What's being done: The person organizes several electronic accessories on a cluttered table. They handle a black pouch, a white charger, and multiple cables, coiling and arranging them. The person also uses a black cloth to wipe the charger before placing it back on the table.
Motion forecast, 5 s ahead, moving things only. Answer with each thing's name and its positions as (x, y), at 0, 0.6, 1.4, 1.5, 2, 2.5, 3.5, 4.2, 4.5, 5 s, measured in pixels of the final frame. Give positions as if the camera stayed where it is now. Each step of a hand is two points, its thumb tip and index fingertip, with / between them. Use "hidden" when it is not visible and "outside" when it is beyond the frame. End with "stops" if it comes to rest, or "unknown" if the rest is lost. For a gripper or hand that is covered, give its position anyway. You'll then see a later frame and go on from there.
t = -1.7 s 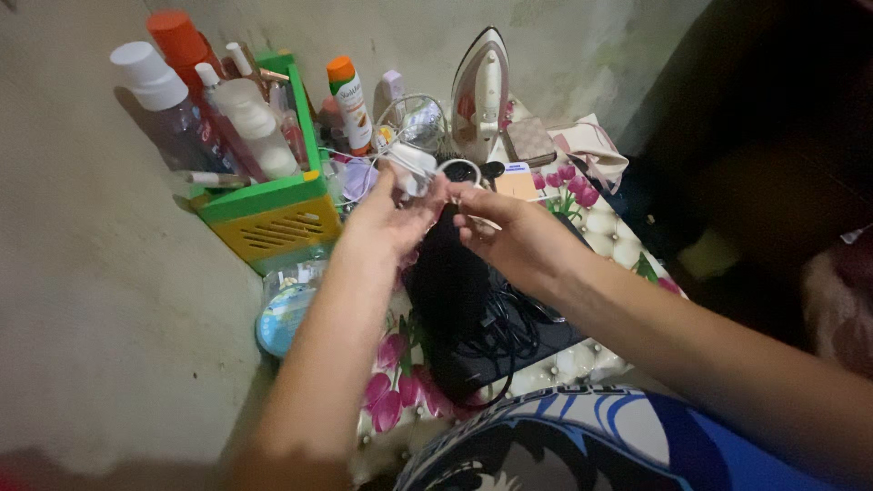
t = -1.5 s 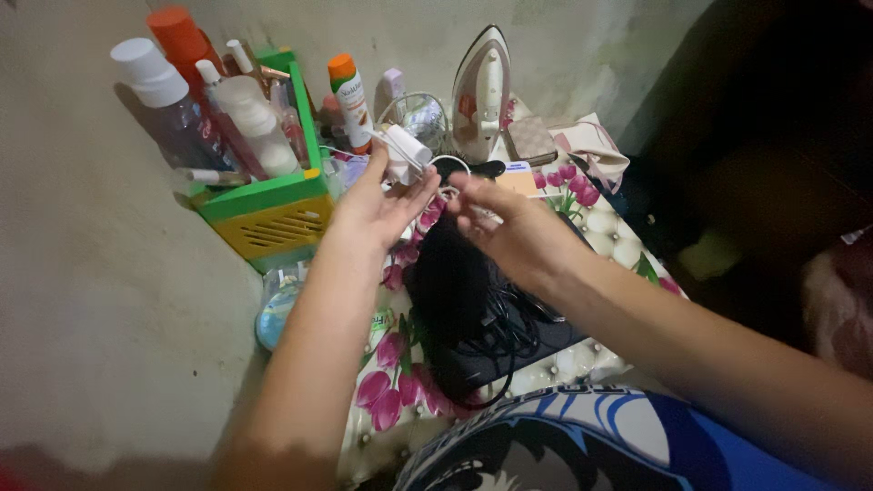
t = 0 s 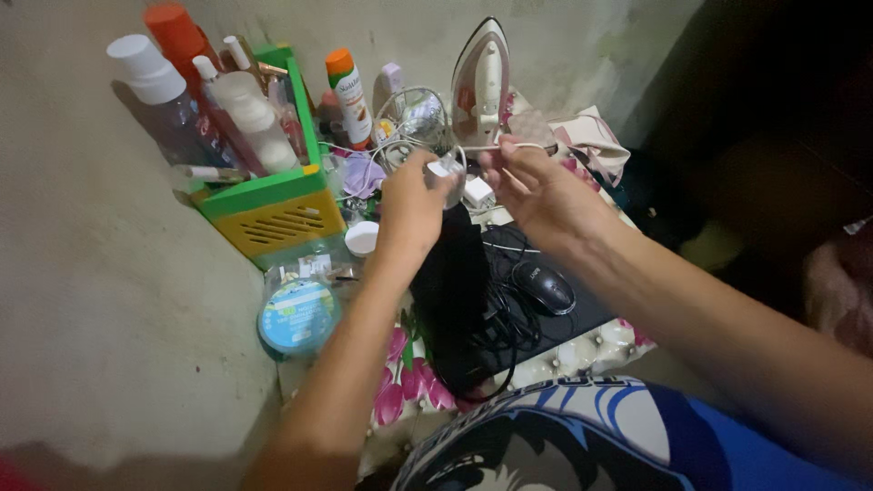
white charger with cable: (443, 173) (471, 149) (469, 151) (474, 152) (472, 163) (478, 207) (401, 167) (411, 157) (421, 167) (451, 168)
left hand: (456, 176)/(436, 162) (449, 150)/(453, 144) (439, 144)/(460, 143) (443, 144)/(465, 146) (442, 138)/(476, 158) (480, 188)/(478, 196) (412, 167)/(385, 159) (384, 149)/(405, 145) (397, 161)/(424, 158) (427, 156)/(454, 171)
right hand: (509, 149)/(503, 146) (500, 174)/(492, 185) (499, 181)/(486, 191) (499, 178)/(486, 189) (501, 180)/(493, 189) (511, 166)/(500, 163) (501, 149)/(497, 138) (477, 181)/(460, 175) (480, 190)/(469, 189) (475, 208)/(469, 209)

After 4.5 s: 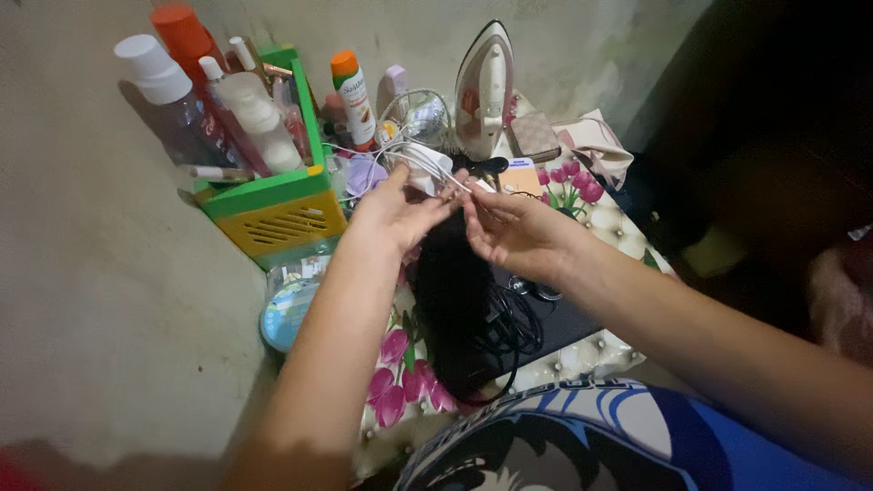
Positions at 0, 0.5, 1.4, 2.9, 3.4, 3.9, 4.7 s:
white charger with cable: (426, 168) (456, 169) (461, 213) (442, 166) (472, 187) (463, 218) (453, 199)
left hand: (401, 162)/(429, 159) (432, 157)/(459, 172) (470, 205)/(456, 203) (417, 162)/(443, 170) (452, 167)/(470, 185) (455, 196)/(463, 222) (430, 180)/(458, 194)
right hand: (484, 191)/(473, 190) (479, 210)/(473, 210) (505, 180)/(491, 177) (492, 195)/(485, 199) (504, 183)/(497, 184) (496, 185)/(494, 169) (498, 170)/(489, 190)

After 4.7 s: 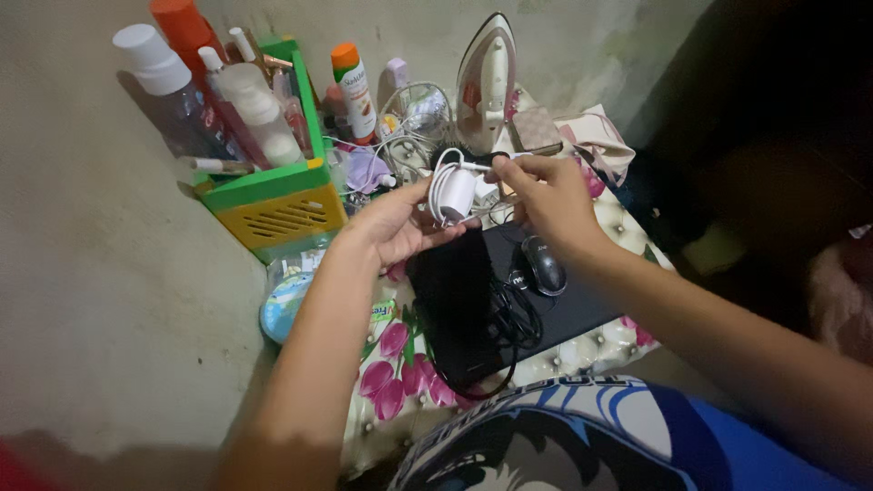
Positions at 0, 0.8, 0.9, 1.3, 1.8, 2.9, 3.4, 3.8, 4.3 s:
white charger with cable: (454, 192) (486, 213) (489, 225) (483, 238) (479, 230) (461, 180) (415, 191) (373, 224) (366, 222)
left hand: (431, 173)/(459, 188) (474, 194)/(499, 213) (480, 207)/(501, 227) (479, 219)/(486, 244) (468, 208)/(491, 232) (447, 184)/(461, 199) (385, 205)/(387, 213) (357, 218)/(363, 225) (363, 227)/(366, 232)
right hand: (500, 164)/(490, 184) (519, 152)/(479, 186) (508, 158)/(479, 188) (509, 176)/(490, 187) (511, 173)/(504, 174) (470, 198)/(471, 191) (425, 186)/(417, 194) (383, 215)/(378, 224) (362, 221)/(374, 230)

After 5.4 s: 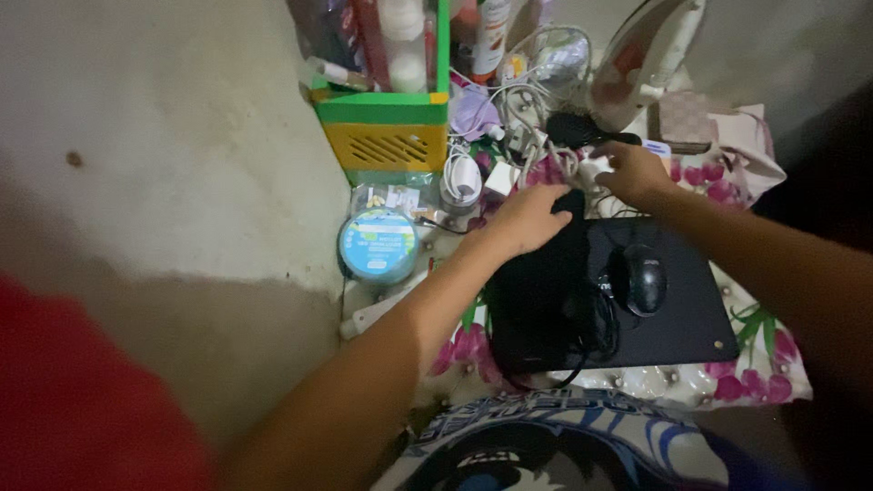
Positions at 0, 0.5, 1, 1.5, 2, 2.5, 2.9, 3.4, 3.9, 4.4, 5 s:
square white charger with cable: (595, 169) (585, 171) (585, 167) (614, 183) (628, 195) (690, 221) (660, 139) (619, 103) (617, 128) (638, 189) (647, 225)
left hand: (569, 217)/(566, 188) (554, 194)/(558, 179) (559, 197)/(564, 183) (578, 166)/(583, 185) (628, 197)/(631, 194) (683, 234)/(707, 194) (658, 156)/(653, 112) (613, 123)/(598, 96) (612, 149)/(598, 111) (624, 195)/(640, 170) (634, 228)/(661, 204)
right hand: (600, 183)/(596, 159) (577, 182)/(582, 170) (579, 158)/(572, 168) (652, 189)/(636, 183) (668, 220)/(655, 211) (719, 191)/(724, 154) (697, 182)/(675, 182) (640, 199)/(629, 179) (629, 205)/(623, 201) (684, 184)/(675, 172) (698, 194)/(683, 204)

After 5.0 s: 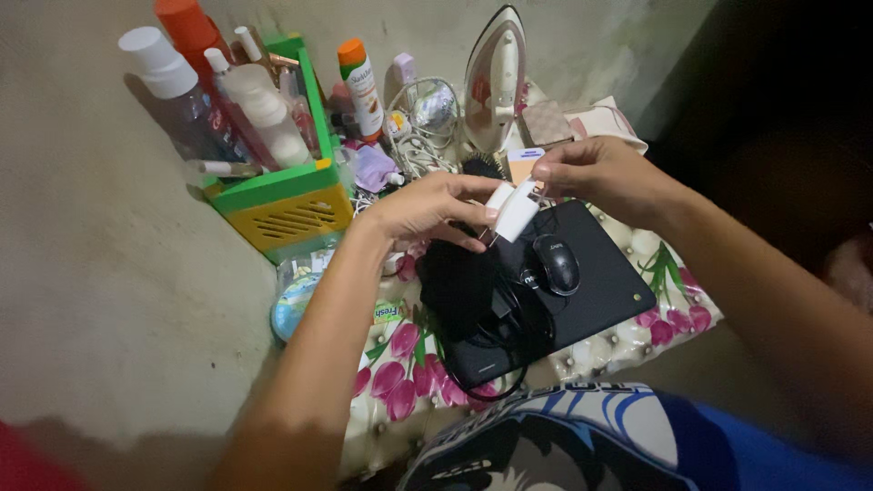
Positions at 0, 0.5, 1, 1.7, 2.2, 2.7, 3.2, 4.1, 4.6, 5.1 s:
square white charger with cable: (511, 210) (522, 169) (429, 151) (508, 199) (509, 160) (421, 127) (419, 158) (495, 198) (452, 128) (415, 140)
left hand: (496, 215)/(517, 190) (504, 185)/(515, 148) (434, 166)/(416, 148) (497, 207)/(505, 178) (490, 178)/(501, 153) (419, 146)/(415, 138) (426, 165)/(412, 161) (476, 209)/(497, 171) (447, 150)/(447, 132) (419, 151)/(399, 135)
right hand: (541, 174)/(537, 186) (545, 161)/(527, 182) (504, 206)/(502, 207) (542, 159)/(528, 151) (536, 165)/(523, 171) (502, 192)/(495, 211) (498, 202)/(492, 194) (536, 154)/(518, 151) (502, 191)/(490, 199) (479, 207)/(467, 210)

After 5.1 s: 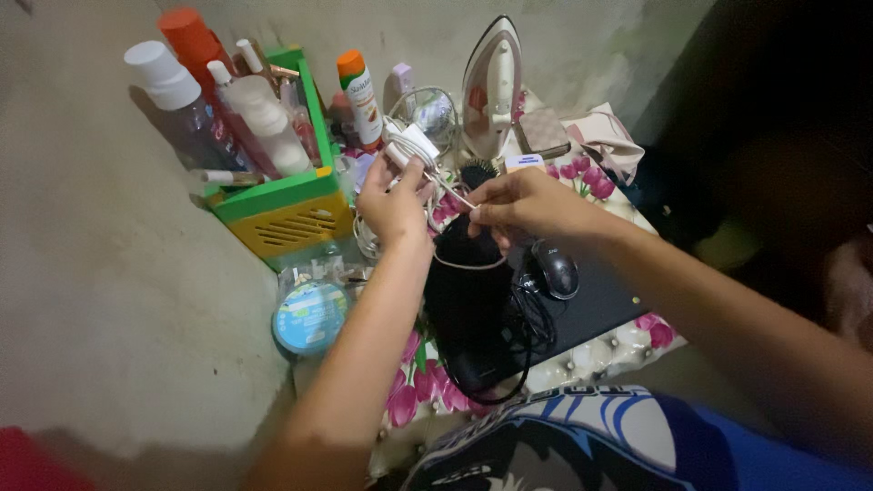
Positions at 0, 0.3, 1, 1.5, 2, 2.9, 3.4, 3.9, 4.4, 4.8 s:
square white charger with cable: (412, 149) (441, 153) (491, 208) (505, 198) (462, 145) (459, 170) (500, 206) (519, 196) (510, 187) (489, 180)
left hand: (416, 159)/(396, 144) (439, 172)/(423, 132) (473, 220)/(493, 182) (486, 214)/(507, 171) (459, 166)/(453, 148) (461, 187)/(449, 153) (485, 216)/(498, 181) (493, 204)/(514, 180) (483, 193)/(502, 171) (456, 166)/(507, 167)
right hand: (475, 215)/(463, 217) (493, 171)/(487, 171) (565, 159)/(556, 160) (561, 135)/(551, 143) (506, 194)/(489, 207) (507, 181)/(475, 188) (536, 151)/(533, 163) (543, 143)/(533, 151) (535, 163)/(530, 155) (529, 183)/(523, 183)

